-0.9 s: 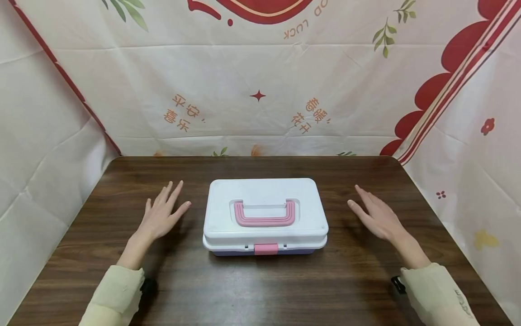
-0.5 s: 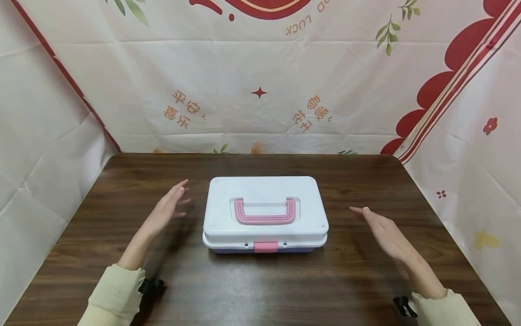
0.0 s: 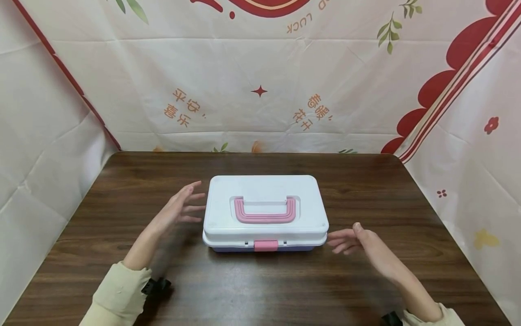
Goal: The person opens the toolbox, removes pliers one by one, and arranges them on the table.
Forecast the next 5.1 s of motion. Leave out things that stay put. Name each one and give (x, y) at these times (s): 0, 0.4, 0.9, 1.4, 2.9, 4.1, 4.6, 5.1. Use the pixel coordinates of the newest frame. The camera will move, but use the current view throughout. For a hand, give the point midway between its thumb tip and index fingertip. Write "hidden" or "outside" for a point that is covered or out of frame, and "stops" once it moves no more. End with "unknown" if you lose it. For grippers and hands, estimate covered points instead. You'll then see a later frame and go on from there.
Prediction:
left hand: (205, 184) (211, 186) (217, 192) (220, 195) (220, 196) (220, 196) (215, 192) (224, 218)
right hand: (349, 229) (322, 246) (293, 253) (283, 249) (273, 250) (280, 261) (286, 263) (318, 220)

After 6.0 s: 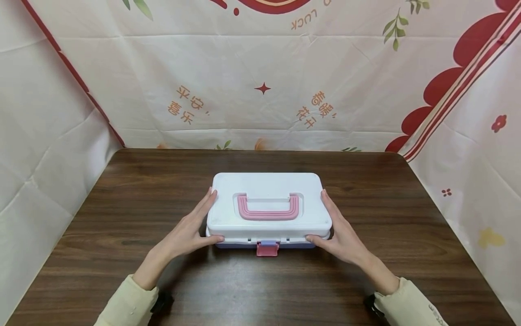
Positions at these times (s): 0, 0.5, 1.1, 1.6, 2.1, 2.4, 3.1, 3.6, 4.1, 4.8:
white and blue toolbox: (269, 211) (268, 208) (268, 207) (268, 204) (268, 203) (268, 201) (268, 191) stops
left hand: (228, 215) (227, 206) (226, 211) (226, 195) (227, 181) (227, 171) (221, 146) (220, 145) (225, 148) (226, 155)
right hand: (323, 216) (323, 213) (326, 211) (328, 197) (328, 182) (328, 173) (326, 142) (329, 139) (322, 148) (317, 153)

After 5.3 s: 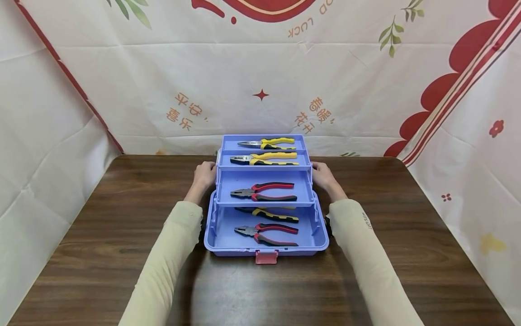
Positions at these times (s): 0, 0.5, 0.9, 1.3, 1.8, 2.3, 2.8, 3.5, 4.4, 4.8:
yellow needle-nose pliers: (268, 144) (268, 144) (268, 144) (268, 144) (268, 144) (268, 144) (266, 146) (267, 145) (270, 144) (275, 133)
left hand: (225, 167) (226, 164) (218, 162) (224, 190) (225, 207) unknown
right hand: (314, 165) (316, 165) (327, 147) (316, 123) (284, 125) (276, 132) (270, 141) (269, 143) (271, 141) (277, 129)

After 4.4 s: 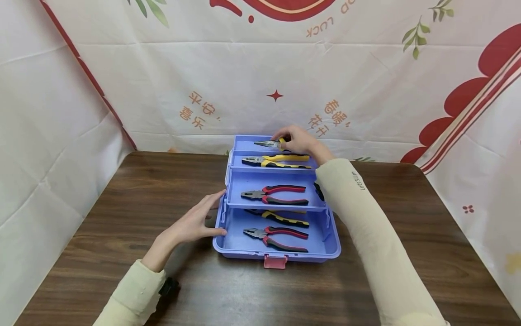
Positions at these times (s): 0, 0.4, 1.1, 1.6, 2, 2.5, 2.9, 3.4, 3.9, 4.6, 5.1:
yellow needle-nose pliers: (282, 146) (290, 135) (315, 135) (339, 151) (353, 169) (351, 201) (350, 216) (352, 222) (353, 224) (355, 243) (355, 243)
right hand: (284, 143) (291, 131) (318, 125) (342, 138) (356, 155) (354, 187) (353, 203) (354, 209) (358, 210) (339, 154) (293, 148)

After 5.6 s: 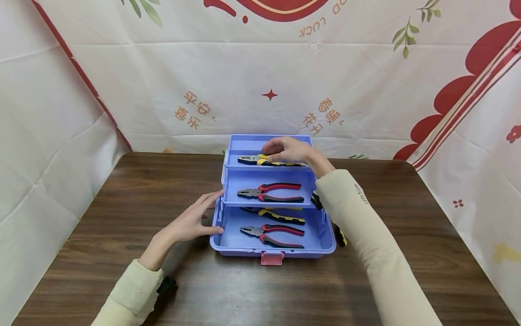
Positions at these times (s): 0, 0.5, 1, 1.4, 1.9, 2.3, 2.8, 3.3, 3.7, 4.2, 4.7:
yellow combination pliers: (271, 160) (270, 160) (270, 160) (271, 160) (271, 159) (277, 153) (296, 137) (320, 130) (343, 133) (361, 168) (369, 203)
right hand: (274, 155) (269, 157) (267, 158) (267, 158) (267, 159) (273, 151) (297, 129) (326, 118) (355, 119) (369, 151) (372, 185)

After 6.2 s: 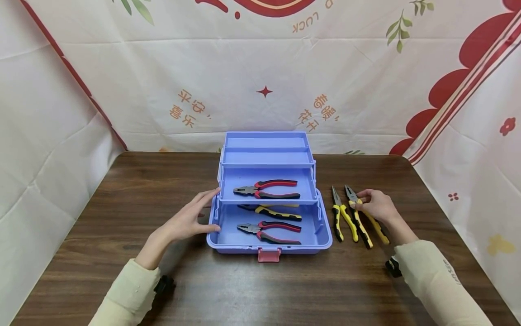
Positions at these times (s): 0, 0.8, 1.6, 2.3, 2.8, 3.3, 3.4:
right hand: (364, 201) (340, 164) (269, 174) (264, 186) (262, 189) (262, 193) (263, 193)

